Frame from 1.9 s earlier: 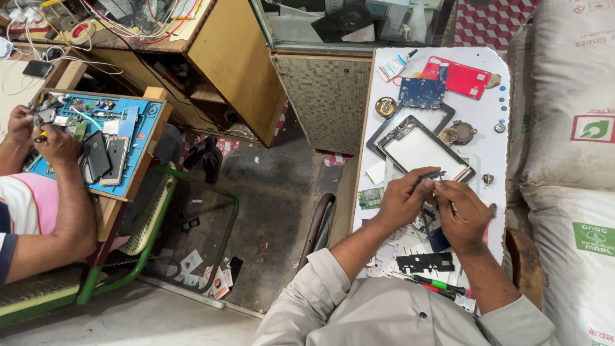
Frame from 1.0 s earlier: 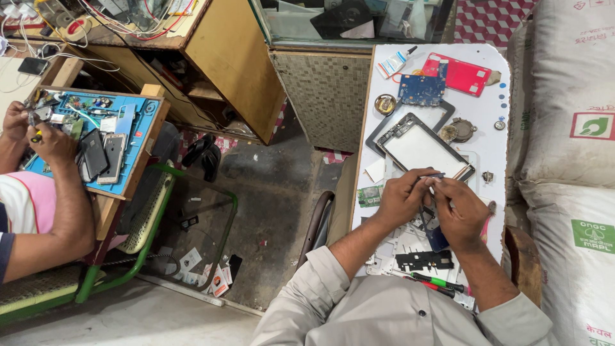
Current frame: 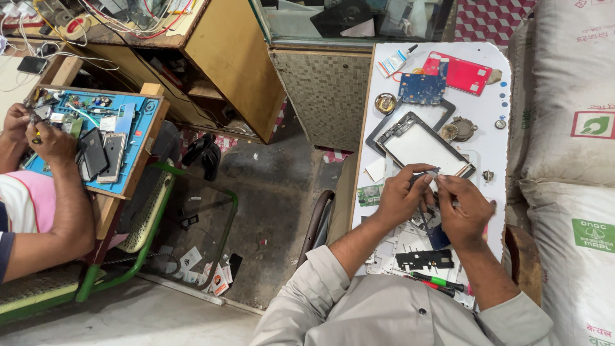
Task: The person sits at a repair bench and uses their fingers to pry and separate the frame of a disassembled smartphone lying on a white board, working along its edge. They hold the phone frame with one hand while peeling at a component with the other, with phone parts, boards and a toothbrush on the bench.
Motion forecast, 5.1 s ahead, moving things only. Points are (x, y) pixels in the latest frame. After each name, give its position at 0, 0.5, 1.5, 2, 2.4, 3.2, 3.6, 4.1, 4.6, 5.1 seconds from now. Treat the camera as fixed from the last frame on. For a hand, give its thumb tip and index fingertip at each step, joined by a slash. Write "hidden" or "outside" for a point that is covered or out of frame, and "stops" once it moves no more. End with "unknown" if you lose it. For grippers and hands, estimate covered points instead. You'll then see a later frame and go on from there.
dark blue smartphone frame: (431, 211) (439, 201) (419, 213) (421, 216) (420, 219) (423, 220) (423, 218) (421, 221) stops
thin metal tweezers: (454, 203) (463, 196) (437, 203) (444, 208) (438, 212) stops
left hand: (429, 178)/(431, 171) (436, 169)/(437, 161) (417, 178)/(422, 172) (420, 182)/(425, 177) (419, 185)/(424, 179) (420, 186)/(424, 180) (419, 184)/(423, 180) (417, 187)/(421, 183) stops
right hand: (439, 182)/(442, 179) (445, 173)/(449, 170) (428, 184)/(431, 181) (432, 187)/(436, 184) (429, 190)/(432, 188) (423, 194)/(425, 187) (427, 192)/(429, 186) (424, 195)/(429, 190) (426, 195)/(426, 192) (421, 196)/(425, 189)

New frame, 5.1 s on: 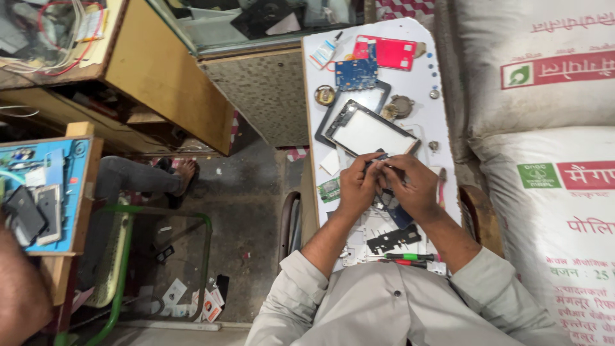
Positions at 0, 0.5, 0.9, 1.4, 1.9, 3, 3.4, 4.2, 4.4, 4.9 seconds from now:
thin metal tweezers: (403, 181) (405, 178) (404, 179) (407, 177) (404, 178) (410, 175) stops
right hand: (386, 168)/(388, 161) (386, 167)/(387, 161) (386, 168)/(385, 163) (390, 166)/(391, 162) (390, 168)/(390, 164) (397, 163)/(395, 160) (397, 163)/(396, 160) (400, 160)/(399, 159) (402, 159)/(402, 158) (397, 162)/(397, 160)

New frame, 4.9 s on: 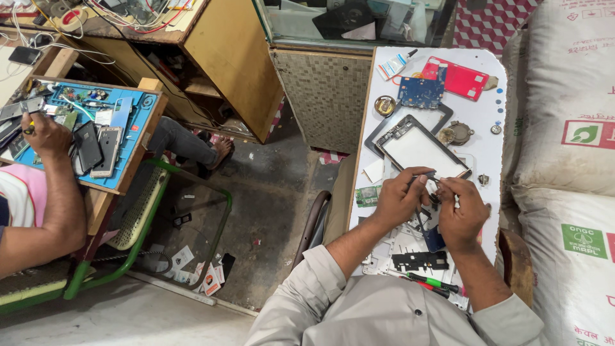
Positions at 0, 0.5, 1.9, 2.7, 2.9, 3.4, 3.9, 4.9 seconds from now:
left hand: (425, 177)/(431, 172) (426, 179)/(432, 175) (428, 179)/(434, 173) (426, 178)/(435, 174) (424, 178)/(433, 173) (425, 178)/(433, 175) (425, 177)/(433, 174) (417, 174)/(424, 161)

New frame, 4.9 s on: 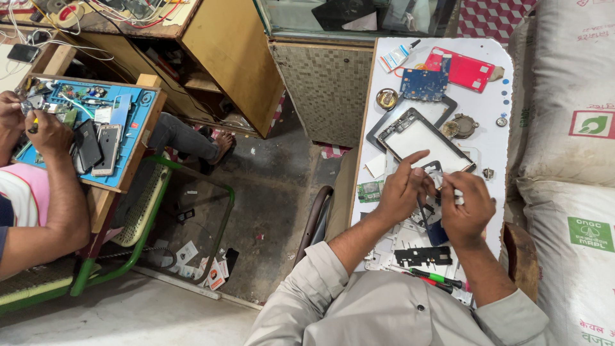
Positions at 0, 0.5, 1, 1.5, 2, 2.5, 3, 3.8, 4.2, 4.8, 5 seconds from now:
left hand: (420, 169)/(427, 155) (421, 171)/(425, 165) (423, 169)/(427, 168) (428, 169)/(433, 168) (430, 170)/(430, 166) (428, 170)/(429, 166) (428, 172)/(429, 166) (427, 173)/(430, 169) (428, 173)/(431, 169) (431, 175)/(434, 170) (433, 176)/(434, 170)

